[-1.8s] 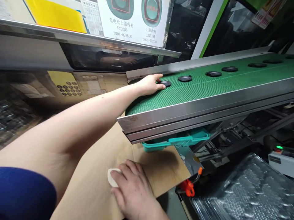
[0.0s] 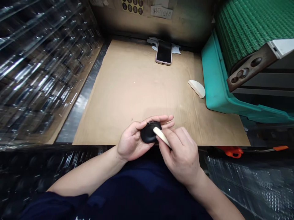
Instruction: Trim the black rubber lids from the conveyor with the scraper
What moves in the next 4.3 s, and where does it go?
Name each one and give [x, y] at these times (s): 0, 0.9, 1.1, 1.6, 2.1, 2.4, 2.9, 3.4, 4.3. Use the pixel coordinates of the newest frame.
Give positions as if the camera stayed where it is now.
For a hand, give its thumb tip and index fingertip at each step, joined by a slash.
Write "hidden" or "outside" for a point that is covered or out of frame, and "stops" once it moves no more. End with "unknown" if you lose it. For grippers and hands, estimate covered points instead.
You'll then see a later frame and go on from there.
cream half-round scraper pad: [161, 136] [151, 136] [147, 143] [149, 138] [148, 139] [147, 140] [148, 133] [146, 145] [160, 125]
left hand: [147, 122]/[166, 118] [137, 112]/[163, 125] [136, 112]/[163, 125] [137, 112]/[163, 126] [133, 112]/[161, 125] [133, 112]/[163, 124] [135, 111]/[164, 125] [143, 116]/[157, 118] [151, 117]/[166, 116]
right hand: [160, 138]/[157, 134] [151, 141]/[149, 135] [150, 142]/[148, 136] [150, 144]/[147, 138] [150, 141]/[148, 137] [149, 140]/[147, 135] [148, 140]/[147, 135] [151, 147]/[150, 143] [163, 130]/[162, 126]

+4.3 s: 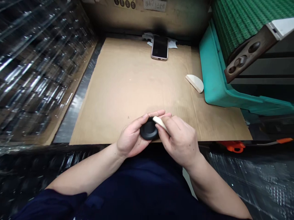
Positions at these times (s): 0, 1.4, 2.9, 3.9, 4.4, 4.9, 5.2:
cream half-round scraper pad: [159, 123] [150, 134] [161, 127] [162, 130] [151, 126] [144, 139] [142, 148]
left hand: [148, 115]/[163, 113] [144, 113]/[166, 113] [144, 116]/[163, 111] [140, 114]/[157, 111] [135, 108]/[165, 118] [133, 108]/[165, 119] [132, 109]/[161, 117]
right hand: [160, 127]/[159, 123] [157, 136]/[154, 130] [162, 132]/[162, 127] [157, 136]/[157, 134] [151, 132]/[150, 125] [147, 141]/[146, 137] [147, 150]/[144, 147]

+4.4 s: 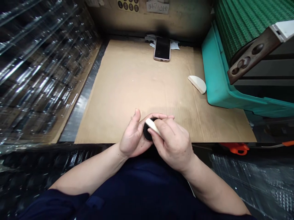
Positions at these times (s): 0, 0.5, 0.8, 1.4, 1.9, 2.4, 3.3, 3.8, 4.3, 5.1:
cream half-round scraper pad: [153, 126] [146, 139] [144, 147] [145, 147] [146, 144] [164, 148] [159, 136] [168, 132] [162, 129] [190, 121]
left hand: [138, 108]/[166, 118] [135, 108]/[167, 119] [134, 109]/[163, 117] [133, 109]/[159, 122] [137, 111]/[158, 120] [131, 110]/[161, 111] [145, 117]/[164, 113] [144, 115]/[163, 111] [146, 117]/[164, 111] [149, 118]/[165, 116]
right hand: [152, 131]/[152, 125] [149, 140]/[148, 137] [149, 149]/[146, 147] [151, 150]/[147, 145] [155, 147]/[148, 142] [163, 150]/[162, 144] [158, 137]/[156, 136] [167, 135]/[166, 127] [164, 131]/[163, 125] [186, 116]/[187, 114]

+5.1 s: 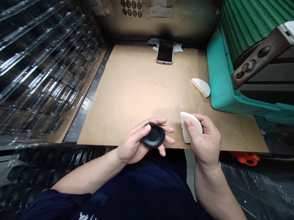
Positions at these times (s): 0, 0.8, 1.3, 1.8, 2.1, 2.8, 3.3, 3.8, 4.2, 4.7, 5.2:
black oval rubber lid: [153, 135] [150, 127] [114, 97] [112, 94] [108, 92] stops
left hand: [148, 122]/[164, 120] [159, 140]/[144, 105] [113, 87]/[113, 93] [119, 97]/[113, 83] [117, 94]/[107, 80] [116, 94]/[108, 80] stops

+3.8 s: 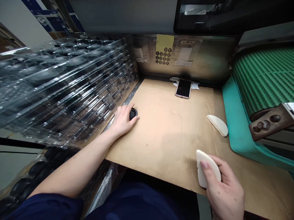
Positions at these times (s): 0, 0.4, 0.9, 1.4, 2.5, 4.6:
cream half-round scraper pad: [207, 168] [207, 168] [207, 168] [205, 168] [214, 161] [210, 162]
left hand: [138, 116]/[135, 105] [138, 116]/[135, 105] [138, 117]/[135, 105] [138, 116]/[135, 105] [136, 114]/[132, 102] [160, 92]/[157, 83]
right hand: [202, 161]/[204, 158] [202, 162]/[203, 158] [202, 161]/[203, 159] [202, 161]/[202, 158] [208, 161]/[209, 156] [214, 171]/[212, 162]

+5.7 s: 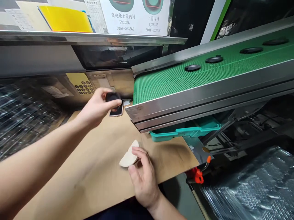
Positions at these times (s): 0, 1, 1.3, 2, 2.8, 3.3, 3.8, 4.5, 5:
cream half-round scraper pad: [130, 155] [99, 193] [91, 187] [81, 201] [71, 211] [76, 194] [74, 205] [86, 198] [96, 189]
black oval rubber lid: [113, 98] [83, 187] [83, 190] [79, 187] [77, 189] [71, 190] [71, 191] [71, 189] [82, 189]
left hand: [121, 100]/[114, 93] [81, 173]/[99, 166] [85, 177]/[103, 166] [80, 174]/[92, 172] [71, 170]/[93, 173] [64, 173]/[85, 178] [61, 174]/[85, 175] [71, 175]/[85, 170] [84, 171]/[101, 166]
right hand: [133, 167]/[133, 153] [103, 198]/[94, 188] [94, 191]/[90, 183] [80, 205]/[82, 197] [78, 210]/[74, 208] [74, 200]/[77, 196] [74, 204]/[76, 205] [87, 201]/[88, 194] [95, 191]/[96, 186]

